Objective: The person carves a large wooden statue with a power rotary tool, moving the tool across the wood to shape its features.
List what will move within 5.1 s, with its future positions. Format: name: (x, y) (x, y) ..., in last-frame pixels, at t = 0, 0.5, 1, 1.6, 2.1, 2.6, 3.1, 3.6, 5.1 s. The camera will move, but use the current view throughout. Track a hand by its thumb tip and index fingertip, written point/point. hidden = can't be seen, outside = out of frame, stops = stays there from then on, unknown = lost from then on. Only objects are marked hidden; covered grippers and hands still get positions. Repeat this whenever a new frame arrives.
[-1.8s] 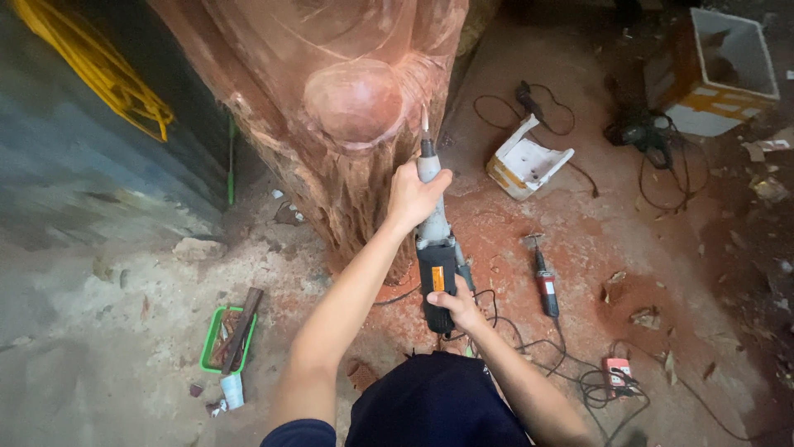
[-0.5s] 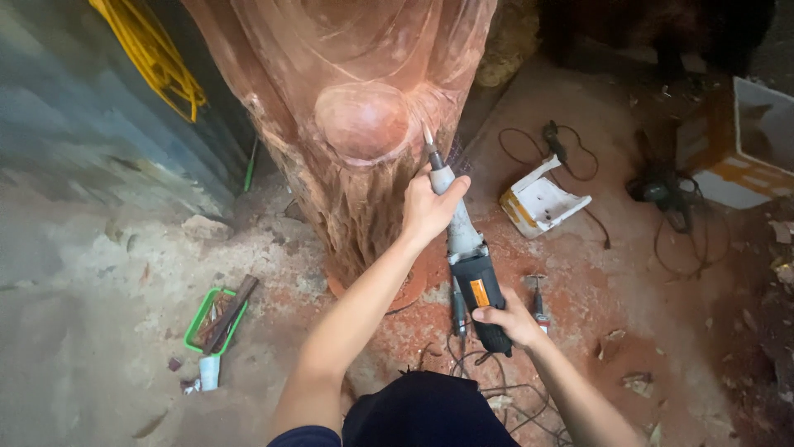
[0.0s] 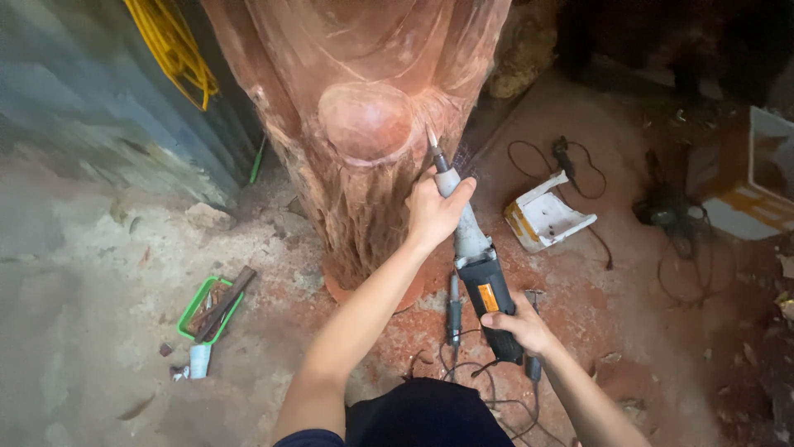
large grey and black rotary grinder: (475, 258) (479, 254) (478, 258) (488, 251) (504, 240) (494, 247) (488, 255) (479, 258) (497, 237)
left hand: (473, 185)/(453, 178) (480, 173)/(468, 167) (461, 159)/(452, 149) (460, 160)/(455, 151) (463, 147)/(466, 155) (463, 157)/(464, 160) (461, 163)/(461, 152) (467, 172)/(469, 169) (471, 155)/(466, 143)
right hand: (477, 319)/(483, 309) (488, 316)/(489, 303) (512, 351)/(525, 278) (535, 357)/(539, 277) (571, 358)/(575, 270) (545, 360)/(556, 278) (529, 359)/(540, 287) (504, 358)/(522, 293) (533, 324)/(542, 264)

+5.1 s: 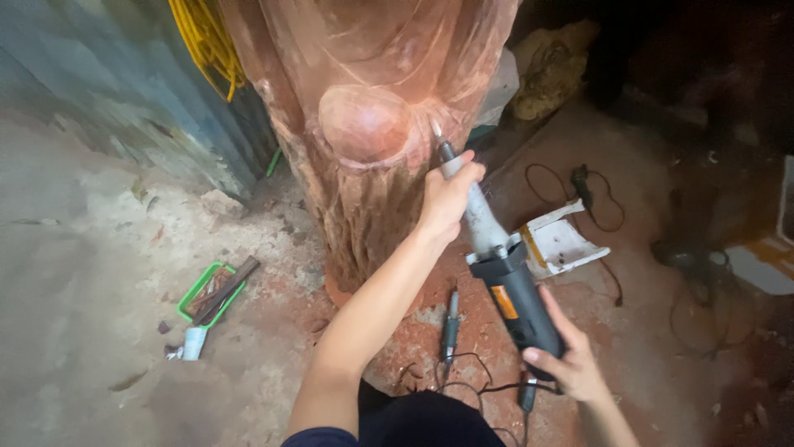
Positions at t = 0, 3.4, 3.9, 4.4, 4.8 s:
large grey and black rotary grinder: (498, 258) (559, 183) (560, 191) (563, 205) (554, 219)
left hand: (479, 170)/(476, 158) (491, 122)/(494, 132) (494, 121)/(497, 127) (496, 133)/(496, 140) (497, 142)/(489, 140)

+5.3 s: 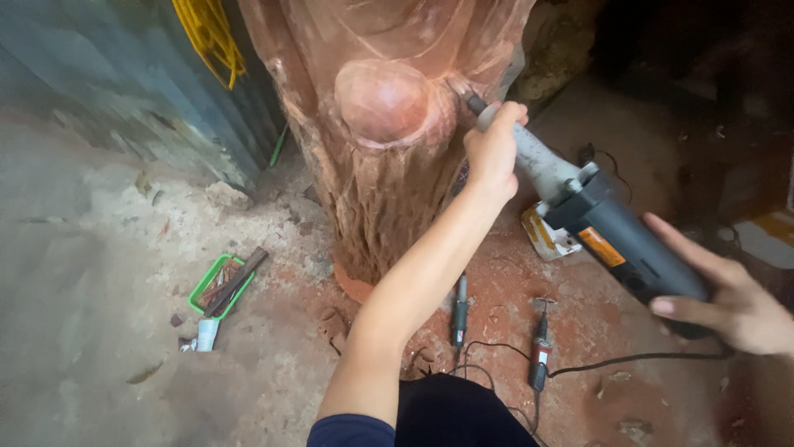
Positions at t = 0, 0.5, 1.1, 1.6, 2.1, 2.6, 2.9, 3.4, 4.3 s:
large grey and black rotary grinder: (577, 200) (566, 204) (559, 210) (544, 218) (536, 217) (536, 215) (522, 224) (496, 232) (470, 233)
left hand: (522, 109)/(513, 109) (516, 118)/(513, 121) (511, 122)/(510, 126) (515, 120)/(508, 126) (504, 127)/(501, 134) (503, 126)/(499, 135) (500, 130)/(497, 128) (486, 144)/(489, 145) (476, 157)/(478, 138)
right hand: (656, 309)/(651, 215) (635, 308)/(630, 224) (624, 311)/(622, 232) (592, 317)/(599, 246) (582, 314)/(588, 243) (582, 311)/(588, 244) (553, 318)/(567, 252) (512, 322)/(533, 260) (472, 307)/(495, 260)

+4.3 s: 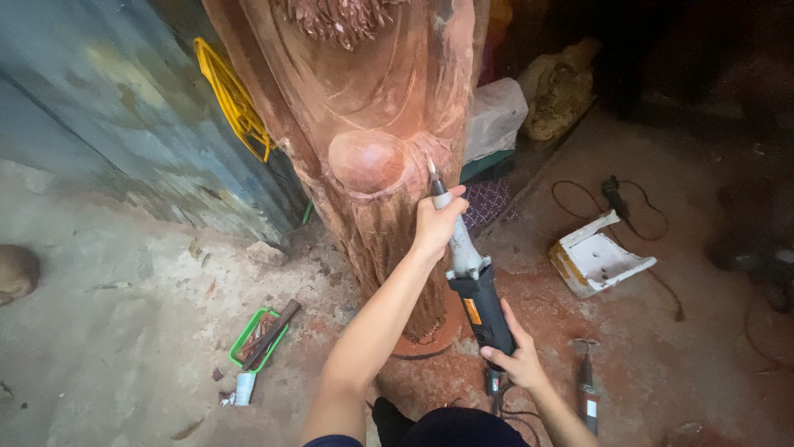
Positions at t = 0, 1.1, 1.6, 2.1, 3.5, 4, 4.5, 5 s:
large grey and black rotary grinder: (470, 274) (469, 300) (473, 274) (472, 276) (486, 268) (486, 268) (471, 271) (465, 277)
left hand: (463, 205)/(466, 189) (490, 239)/(486, 227) (468, 205)/(460, 195) (464, 209)/(459, 197) (476, 202)/(469, 201) (475, 201)/(469, 204) (465, 208)/(457, 201) (461, 215)/(454, 196)
right hand: (483, 349)/(502, 300) (452, 364)/(467, 323) (477, 342)/(484, 304) (478, 348)/(482, 311) (489, 344)/(501, 312) (490, 344)/(502, 308) (475, 341)/(481, 309) (456, 343)/(468, 309)

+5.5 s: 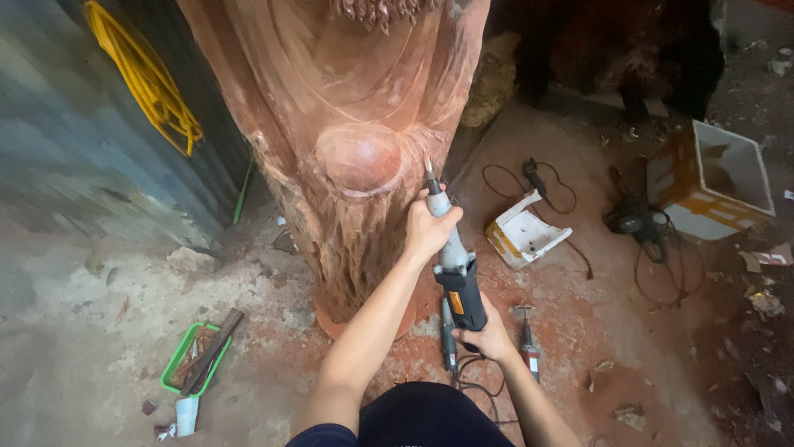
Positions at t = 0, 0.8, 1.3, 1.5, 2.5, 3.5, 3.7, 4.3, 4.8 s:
large grey and black rotary grinder: (455, 269) (448, 268) (449, 269) (448, 269) (441, 269) (437, 266) (442, 268) stops
left hand: (457, 212)/(443, 190) (452, 214)/(442, 207) (452, 212)/(441, 208) (452, 213)/(442, 211) (451, 216)/(445, 201) (446, 216)/(441, 197) (452, 214)/(441, 214) (452, 211)/(443, 214) (448, 207)/(437, 211)
right hand: (451, 332)/(457, 299) (441, 328)/(453, 285) (445, 324)/(452, 288) (441, 325)/(451, 286) (429, 322)/(440, 283) (427, 316)/(438, 276) (429, 320)/(440, 280) (438, 322)/(450, 284) (441, 325)/(453, 286)

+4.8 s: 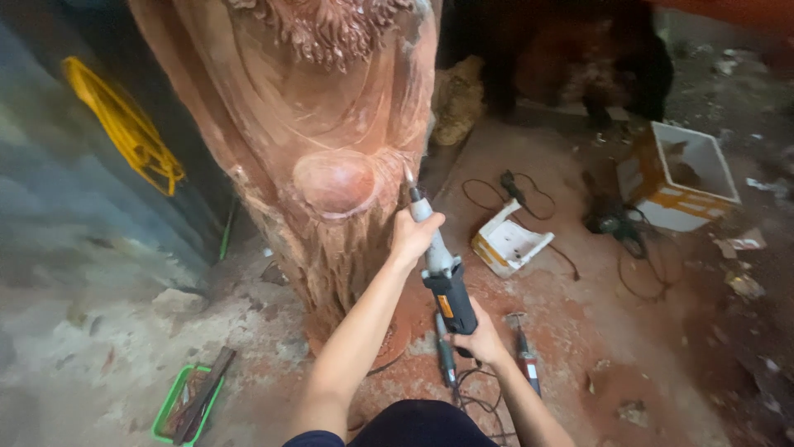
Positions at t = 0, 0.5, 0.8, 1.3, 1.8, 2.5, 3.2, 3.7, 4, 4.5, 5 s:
large grey and black rotary grinder: (443, 274) (460, 325) (469, 339) (459, 336) (460, 317) (475, 254) (475, 249) (475, 253) (463, 263) (485, 276) (474, 264)
left hand: (440, 218)/(430, 224) (493, 268)/(488, 266) (503, 288)/(502, 286) (487, 284)/(484, 281) (483, 259)/(478, 255) (460, 187)/(435, 174) (467, 186)/(446, 169) (467, 187)/(451, 178) (456, 203)/(442, 190) (496, 213)/(479, 192) (473, 203)/(458, 186)
right hand: (444, 335)/(452, 296) (443, 395)/(450, 369) (443, 406)/(445, 388) (438, 404)/(439, 377) (453, 392)/(463, 352) (496, 315)/(502, 266) (494, 311)/(498, 267) (489, 312)/(496, 267) (484, 326)/(486, 280) (481, 340)/(488, 303) (476, 324)/(479, 286)

